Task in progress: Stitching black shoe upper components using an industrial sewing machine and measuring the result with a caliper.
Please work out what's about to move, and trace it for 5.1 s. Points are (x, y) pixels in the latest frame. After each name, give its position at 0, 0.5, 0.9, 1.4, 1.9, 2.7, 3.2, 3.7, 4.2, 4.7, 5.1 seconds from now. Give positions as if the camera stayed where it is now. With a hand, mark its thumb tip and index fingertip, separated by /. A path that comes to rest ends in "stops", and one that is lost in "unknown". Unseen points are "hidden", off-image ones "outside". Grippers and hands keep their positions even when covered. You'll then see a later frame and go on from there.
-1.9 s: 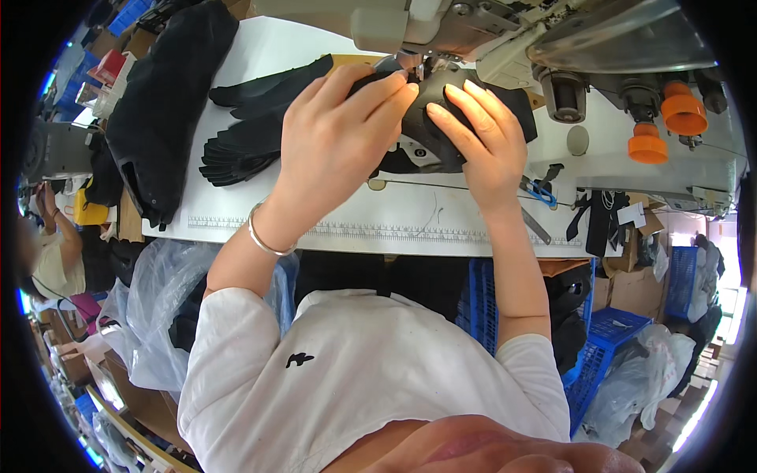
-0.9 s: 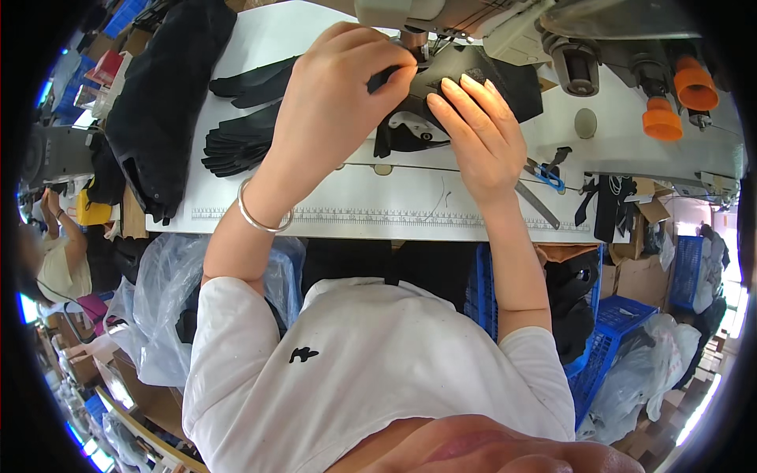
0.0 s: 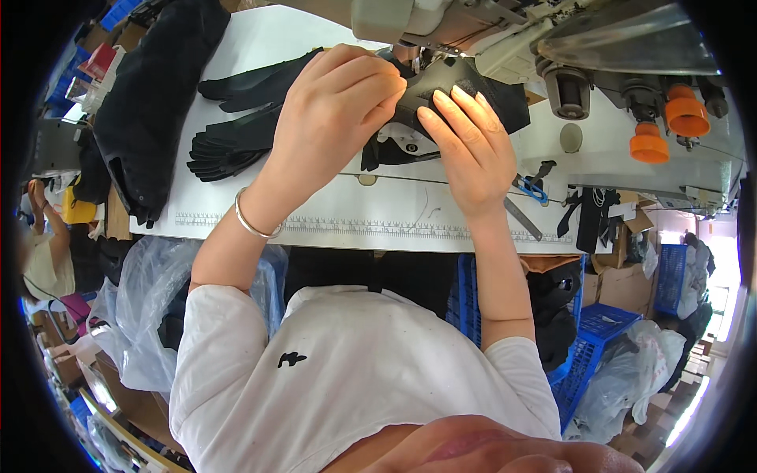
black shoe upper: (433, 85) (427, 90) (430, 95) (437, 104) (418, 120) (419, 129) (424, 125) (428, 122) (431, 113) (423, 106) (432, 108)
left hand: (388, 95)/(389, 85) (394, 91)/(394, 87) (403, 101)/(402, 98) (414, 107)/(410, 96) (375, 123)/(406, 97) (378, 140)/(399, 127) (381, 139)/(402, 126) (386, 135)/(405, 122) (387, 122)/(411, 104) (379, 108)/(412, 85) (362, 130)/(418, 94)
right hand: (430, 135)/(420, 111) (438, 125)/(428, 104) (457, 115)/(440, 94) (480, 96)/(457, 77) (422, 156)/(434, 105) (428, 158)/(435, 110) (422, 170)/(439, 117) (430, 157)/(444, 110) (437, 138)/(447, 95) (433, 119)/(448, 77) (436, 122)/(453, 82)

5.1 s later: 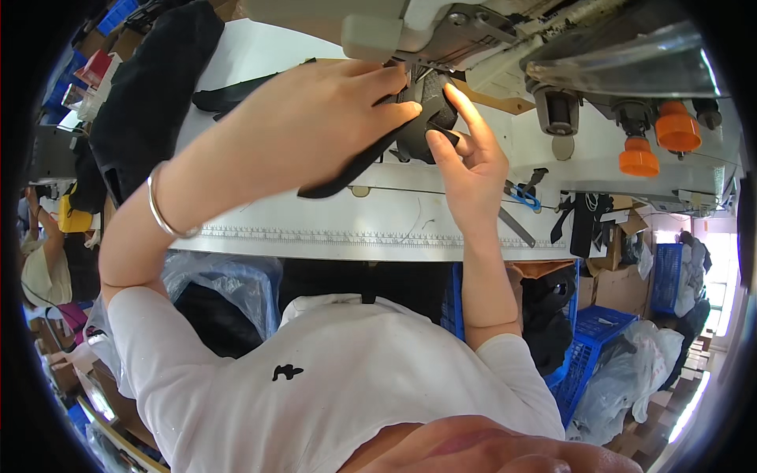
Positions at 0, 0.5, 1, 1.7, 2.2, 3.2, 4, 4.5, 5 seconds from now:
black shoe upper: (423, 121) (427, 102) (414, 102) (412, 94) (415, 93) (411, 95) (418, 92) (425, 103) (421, 111)
left hand: (355, 144)/(410, 107) (409, 139)/(419, 109) (408, 142)/(418, 114) (411, 130)/(418, 108) (403, 132)/(413, 108) (415, 117)/(409, 116) (394, 126)/(397, 110) (385, 117)/(392, 104) (362, 113)/(403, 91)
right hand: (428, 134)/(444, 94) (424, 139)/(437, 114) (425, 140)/(437, 103) (427, 132)/(442, 96) (429, 133)/(448, 98) (463, 84)/(467, 73) (468, 108)/(469, 89) (487, 111)/(454, 84) (478, 136)/(442, 100)

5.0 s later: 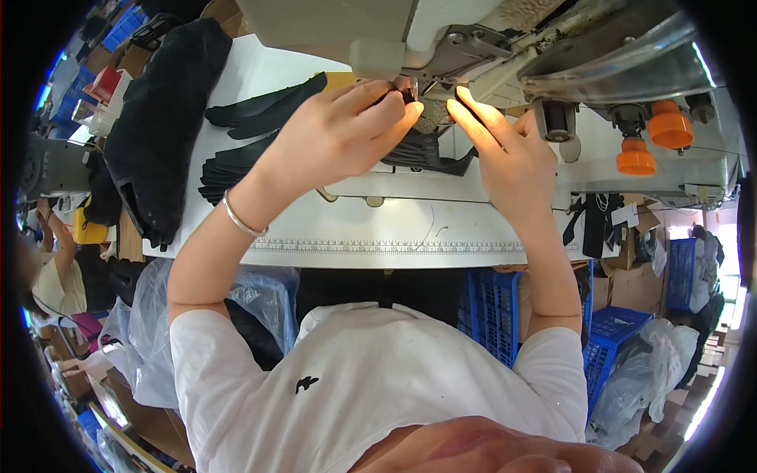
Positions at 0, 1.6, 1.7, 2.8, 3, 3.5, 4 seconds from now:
black shoe upper: (431, 121) (430, 119) (431, 119) (423, 103) (420, 105) (414, 119) (412, 111)
left hand: (374, 125)/(412, 102) (379, 127)/(408, 105) (379, 125)/(407, 104) (393, 122)/(398, 94) (391, 124)/(400, 95) (389, 115)/(390, 92) (396, 129)/(412, 114)
right hand: (487, 142)/(450, 109) (463, 172)/(445, 122) (461, 175)/(443, 123) (451, 156)/(442, 109) (452, 156)/(443, 109) (476, 131)/(452, 92) (463, 103)/(467, 97)

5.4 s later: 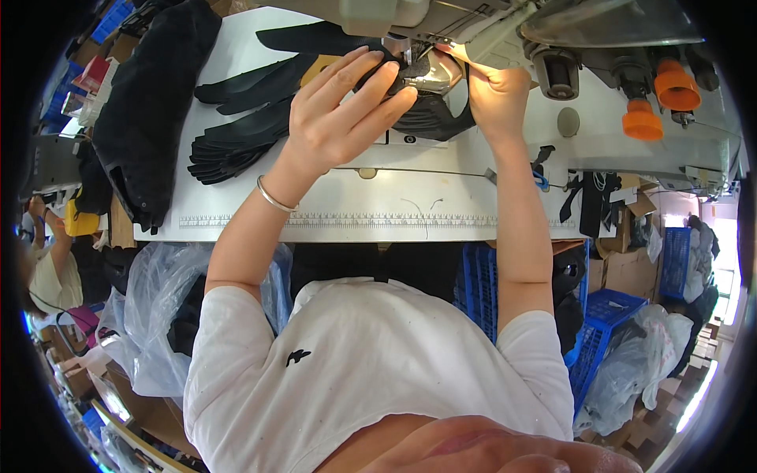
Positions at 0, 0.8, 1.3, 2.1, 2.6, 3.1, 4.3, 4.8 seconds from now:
black shoe upper: (402, 85) (376, 77) (413, 92) (415, 94) (415, 97) (418, 95) (410, 92) (411, 86)
left hand: (385, 99)/(401, 90) (343, 55)/(346, 37) (384, 116)/(412, 96) (390, 119)/(411, 98) (394, 118)/(413, 98) (394, 120)/(413, 101) (386, 105)/(408, 84) (380, 106)/(404, 87)
right hand: (457, 71)/(465, 68) (376, 125)/(389, 81) (435, 99)/(432, 78) (438, 103)/(435, 74) (434, 103)/(434, 73) (435, 105)/(436, 72) (418, 121)/(432, 73) (413, 120)/(430, 71)

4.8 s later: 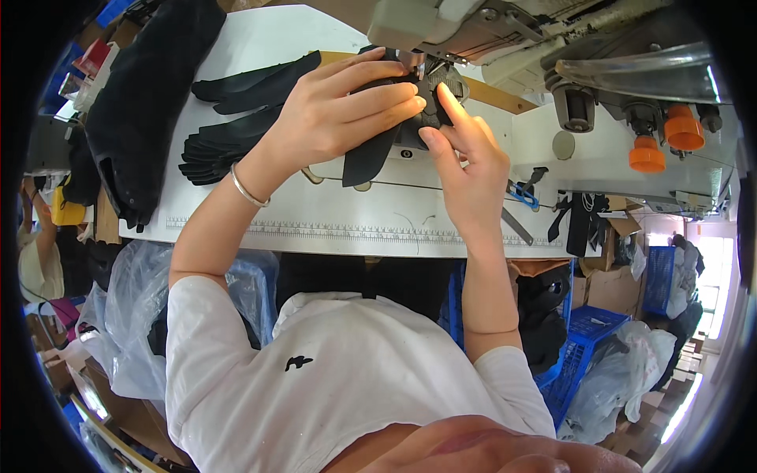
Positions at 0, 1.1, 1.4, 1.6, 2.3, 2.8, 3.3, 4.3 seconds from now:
black shoe upper: (416, 102) (419, 90) (416, 86) (417, 85) (420, 87) (419, 87) (420, 86) (421, 93)
right hand: (416, 136)/(437, 88) (409, 132)/(437, 86) (404, 135)/(433, 87) (403, 135)/(434, 86) (398, 133)/(440, 84) (392, 127)/(438, 80) (399, 127)/(444, 80) (430, 110)/(440, 91)

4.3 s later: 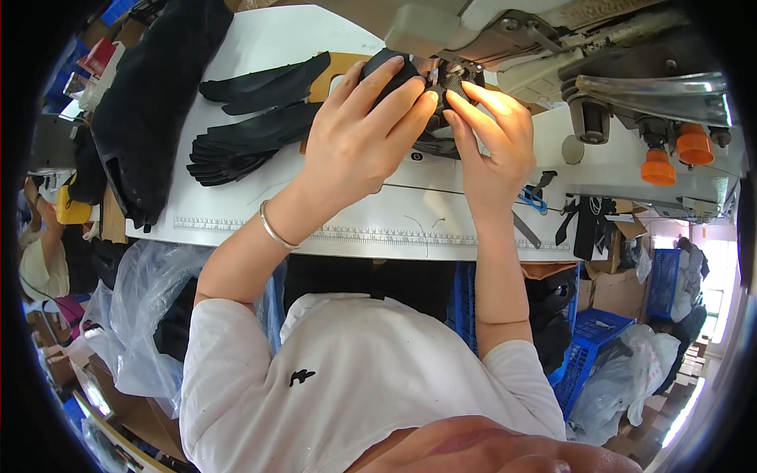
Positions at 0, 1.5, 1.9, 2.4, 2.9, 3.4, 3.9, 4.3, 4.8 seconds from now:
black shoe upper: (433, 97) (423, 121) (422, 122) (389, 112) (428, 125) (424, 125) (425, 124) (438, 124) (438, 124)
left hand: (404, 121)/(421, 98) (401, 90)/(410, 73) (399, 90)/(410, 79) (354, 81)/(394, 54) (397, 119)/(416, 99) (392, 115)/(412, 95) (396, 116)/(413, 96) (404, 114)/(416, 100) (396, 111)/(415, 96)
right hand: (441, 114)/(452, 95) (443, 101)/(450, 85) (443, 103)/(449, 88) (398, 133)/(411, 90) (450, 122)/(444, 104) (444, 122)/(440, 102) (444, 122)/(440, 102) (455, 118)/(448, 96) (452, 119)/(445, 96)

